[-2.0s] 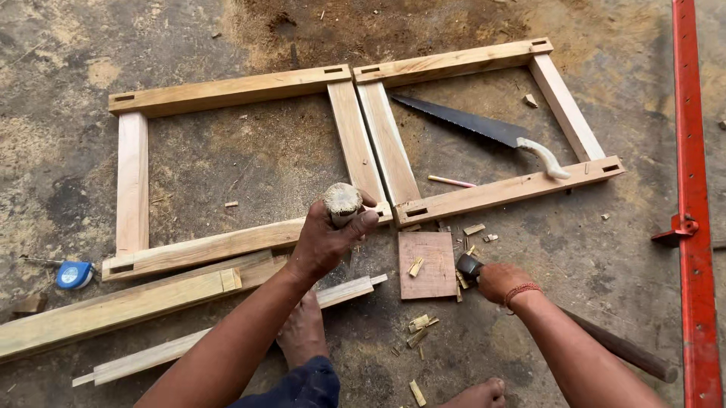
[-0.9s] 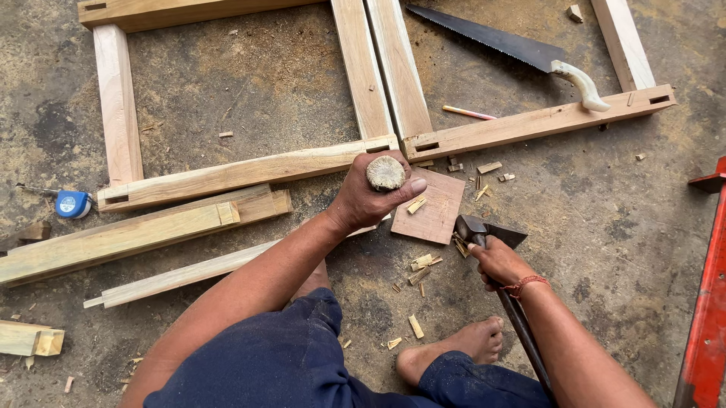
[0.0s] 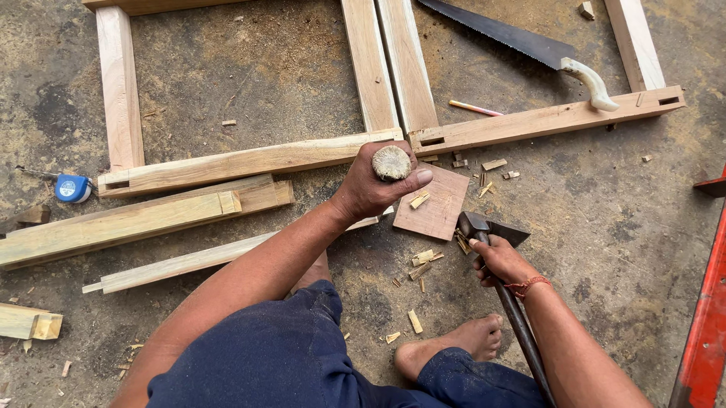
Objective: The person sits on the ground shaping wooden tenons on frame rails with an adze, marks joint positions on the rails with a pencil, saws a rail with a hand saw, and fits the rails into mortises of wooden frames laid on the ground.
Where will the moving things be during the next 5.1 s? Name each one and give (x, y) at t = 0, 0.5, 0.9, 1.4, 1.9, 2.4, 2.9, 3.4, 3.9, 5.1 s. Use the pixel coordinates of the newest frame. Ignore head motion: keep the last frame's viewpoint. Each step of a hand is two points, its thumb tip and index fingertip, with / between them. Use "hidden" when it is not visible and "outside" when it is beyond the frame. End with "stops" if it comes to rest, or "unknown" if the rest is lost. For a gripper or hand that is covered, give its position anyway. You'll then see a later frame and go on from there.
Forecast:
adze with dark wooden handle: (480, 229) (481, 228) (565, 69) (555, 140) (519, 194) (671, 201) outside (559, 237) (565, 242) (423, 174)
wooden-handled chisel: (391, 163) (395, 164) (396, 179) (404, 175) (392, 191) (441, 158) (439, 162) (371, 160) (392, 170) (372, 187)
left hand: (430, 178)/(407, 181) (433, 178)/(410, 183) (430, 188)/(412, 187) (434, 188)/(425, 180) (430, 201)/(411, 201) (464, 175)/(446, 174) (462, 183)/(445, 176) (405, 169)/(390, 178) (431, 181)/(408, 185) (412, 188)/(396, 187)
right hand: (472, 241)/(477, 253) (477, 237)/(471, 249) (558, 132)/(540, 146) (495, 193)/(485, 190) (470, 210)/(468, 209) (681, 156)/(646, 165) (657, 145)/(597, 172) (486, 215)/(494, 216) (496, 218)/(504, 216) (428, 203)/(438, 189)

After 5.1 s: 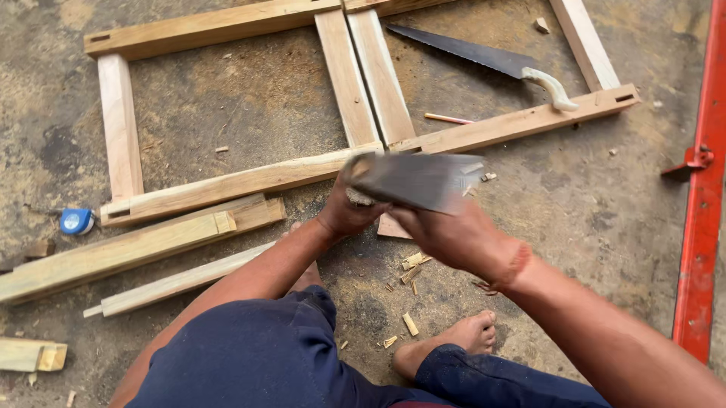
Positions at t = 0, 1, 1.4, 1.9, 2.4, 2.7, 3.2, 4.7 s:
adze with dark wooden handle: (403, 179) (403, 230) (371, 204) (340, 203) (427, 236) (418, 243) (446, 199) (447, 214)
wooden-handled chisel: (360, 197) (286, 165) (301, 167) (323, 170) (349, 174) (357, 183) (387, 141) (385, 157)
slim pale wooden rail with tenons: (216, 270) (216, 270) (216, 270) (216, 270) (216, 270) (216, 270) (223, 249) (257, 239)
left hand: (397, 195)/(382, 196) (327, 162)/(318, 168) (339, 206)/(333, 183) (343, 216)/(340, 191) (367, 179)/(362, 172) (295, 179)/(296, 180) (189, 245)/(199, 260) (237, 256)/(237, 234)
right hand: (410, 206)/(419, 192) (370, 232)/(380, 207) (348, 230)/(354, 198) (352, 236)/(357, 198) (379, 223)/(392, 189) (370, 225)/(384, 184) (397, 196)/(405, 169) (394, 209)/(396, 192)

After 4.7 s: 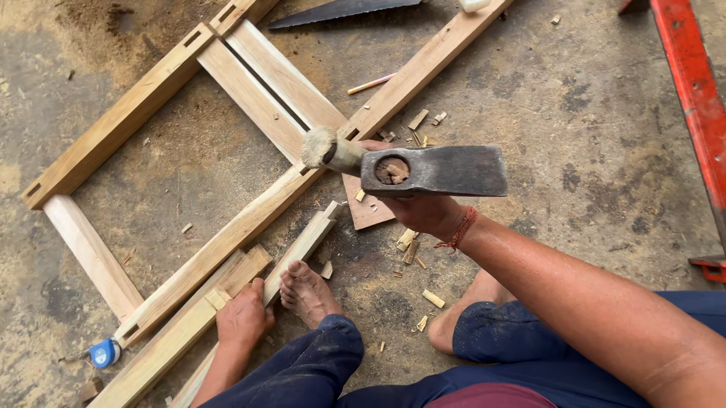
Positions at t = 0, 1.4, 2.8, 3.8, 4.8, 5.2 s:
adze with dark wooden handle: (422, 171) (499, 121) (414, 13) (437, 107) (489, 107) (506, 101)
wooden-handled chisel: (334, 152) (306, 161) (333, 169) (321, 162) (331, 190) (326, 179)
slim pale wooden rail with tenons: (273, 286) (205, 350) stops
left hand: (268, 308)/(257, 289) (340, 143)/(336, 160) (360, 151)/(351, 164) (359, 154)/(347, 170) (362, 173)/(349, 191) (361, 164)/(350, 181)
right hand: (371, 194)/(363, 178) (430, 147)/(417, 131) (363, 112)/(362, 101) (397, 153)/(403, 160) (446, 146)/(454, 160) (453, 145)/(456, 162)

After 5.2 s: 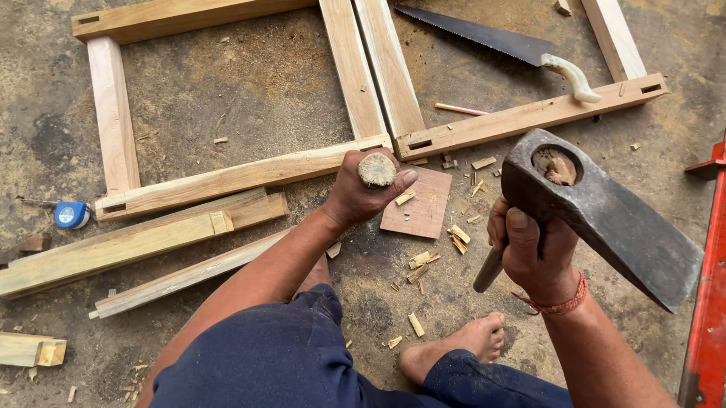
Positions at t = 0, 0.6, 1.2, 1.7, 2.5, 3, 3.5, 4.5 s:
adze with dark wooden handle: (579, 202) (705, 151) (614, 177) (450, 169) (493, 221) (503, 246) (540, 170) (375, 188)
wooden-handled chisel: (377, 171) (373, 172) (388, 157) (347, 157) (277, 159) (347, 175) (343, 182) hidden
left hand: (415, 177)/(395, 185) (411, 178)/(395, 182) (423, 161)/(405, 169) (432, 178)/(425, 171) (326, 158)/(312, 166) (387, 181)/(369, 185) (383, 182)/(366, 189) (355, 197)/(350, 169)
right hand: (513, 210)/(500, 223) (538, 179)/(524, 175) (535, 189)/(519, 199) (428, 185)/(431, 163) (418, 210)/(428, 200) (424, 221)/(427, 228) (431, 206)/(435, 198) (347, 219)/(348, 191)

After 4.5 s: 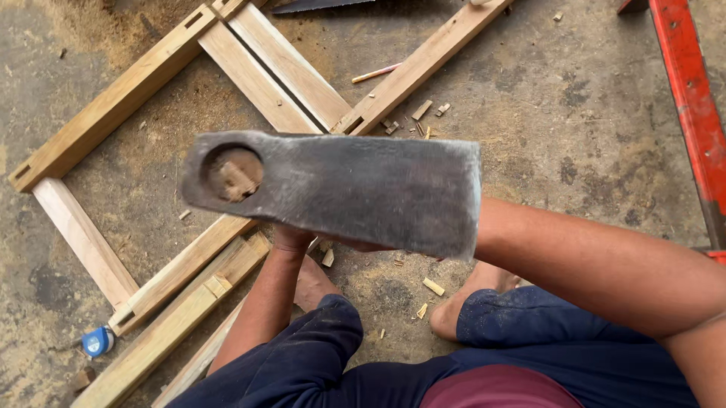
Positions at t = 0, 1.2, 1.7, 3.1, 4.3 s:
adze with dark wooden handle: (312, 184) (403, 194) (402, 200) (550, 211) hidden
wooden-handled chisel: hidden (264, 174) (272, 188) (310, 174) hidden
left hand: (331, 199)/(314, 177) (302, 164)/(293, 173) (313, 173)/(303, 185) (335, 145)/(336, 159) (423, 203)/(422, 185)
right hand: (318, 223)/(307, 199) (360, 221)/(352, 207) (352, 221)/(348, 206) (482, 195)/(474, 161) (502, 121)/(500, 103)

